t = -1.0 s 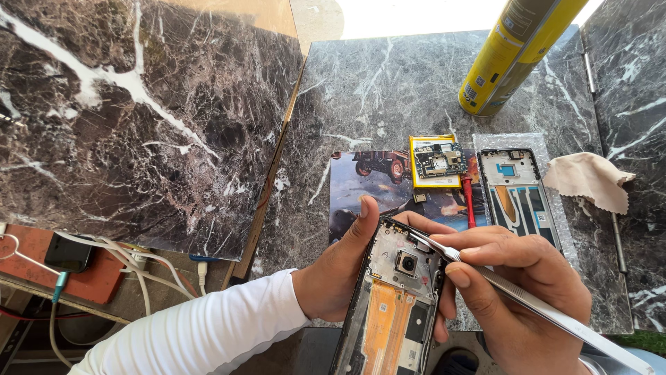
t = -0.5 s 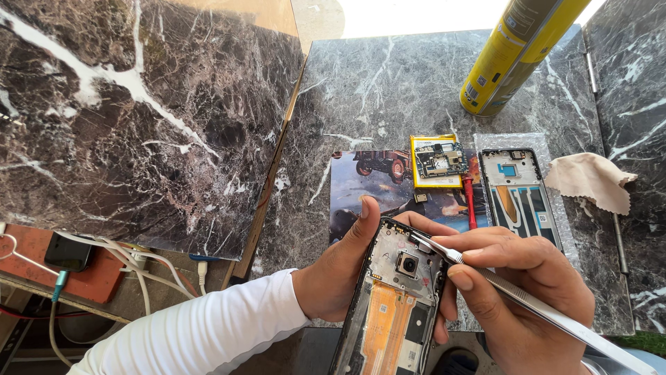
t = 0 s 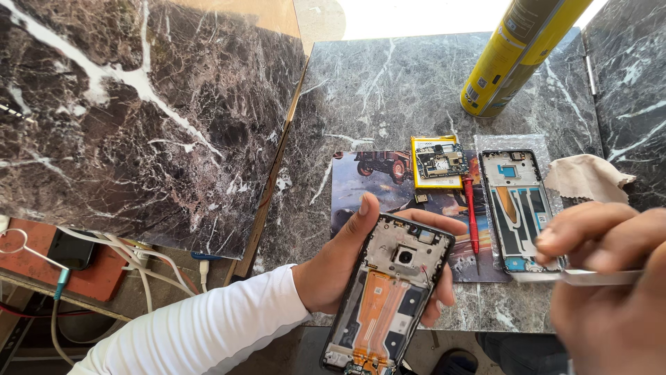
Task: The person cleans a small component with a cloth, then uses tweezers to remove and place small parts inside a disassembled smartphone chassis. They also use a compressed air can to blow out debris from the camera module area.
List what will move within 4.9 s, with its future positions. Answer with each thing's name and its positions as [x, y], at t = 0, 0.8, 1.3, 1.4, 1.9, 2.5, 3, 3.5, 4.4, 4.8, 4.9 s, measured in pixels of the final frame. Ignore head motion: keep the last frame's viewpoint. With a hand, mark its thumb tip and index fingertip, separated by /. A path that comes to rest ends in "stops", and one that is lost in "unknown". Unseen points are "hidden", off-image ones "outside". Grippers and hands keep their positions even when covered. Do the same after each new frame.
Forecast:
open smartphone chassis with orange flex cable: [387, 298] [378, 277] [382, 276] [382, 279] [383, 292] stops
metal tweezers: [601, 277] [436, 323] stops
yellow spray can with red straw: [519, 50] [519, 50] [536, 31] [582, 26] outside [527, 363] [528, 363] [521, 362] [616, 368] [590, 28] [576, 34]
left hand: [362, 188]/[448, 238] [337, 164]/[442, 205] [351, 166]/[446, 207] [356, 167]/[449, 209] [374, 178]/[453, 237] [378, 185]/[456, 249] [376, 185]/[454, 247] [380, 186]/[454, 248] [377, 182]/[455, 242] stops
right hand: [596, 238]/[572, 245] [552, 142]/[595, 98] outside [621, 29]/[642, 15] [571, 358]/[555, 302] [520, 366]/[521, 303] [515, 368]/[518, 300] [495, 372]/[508, 300] [641, 280]/[652, 235] [639, 5]/outside unknown

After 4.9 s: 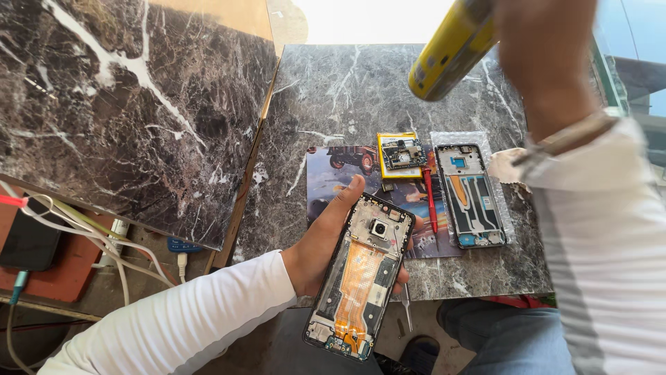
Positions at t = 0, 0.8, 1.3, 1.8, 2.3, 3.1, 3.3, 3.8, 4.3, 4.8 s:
open smartphone chassis with orange flex cable: [360, 276] [361, 275] [360, 266] [368, 282] [388, 290] [390, 290] [384, 288] [378, 288] [374, 289] [372, 290]
metal tweezers: [405, 295] [405, 295] [453, 256] [512, 257] [465, 266] [464, 260] [449, 261] [444, 262] [435, 267] [433, 271]
yellow spray can with red straw: [508, 46] [442, 77] stops
left hand: [355, 173]/[423, 225] [347, 168]/[421, 207] [325, 159]/[405, 177] [343, 174]/[403, 209] [352, 187]/[408, 212] [352, 189]/[404, 210] [352, 189]/[401, 206] [351, 190]/[399, 210] stops

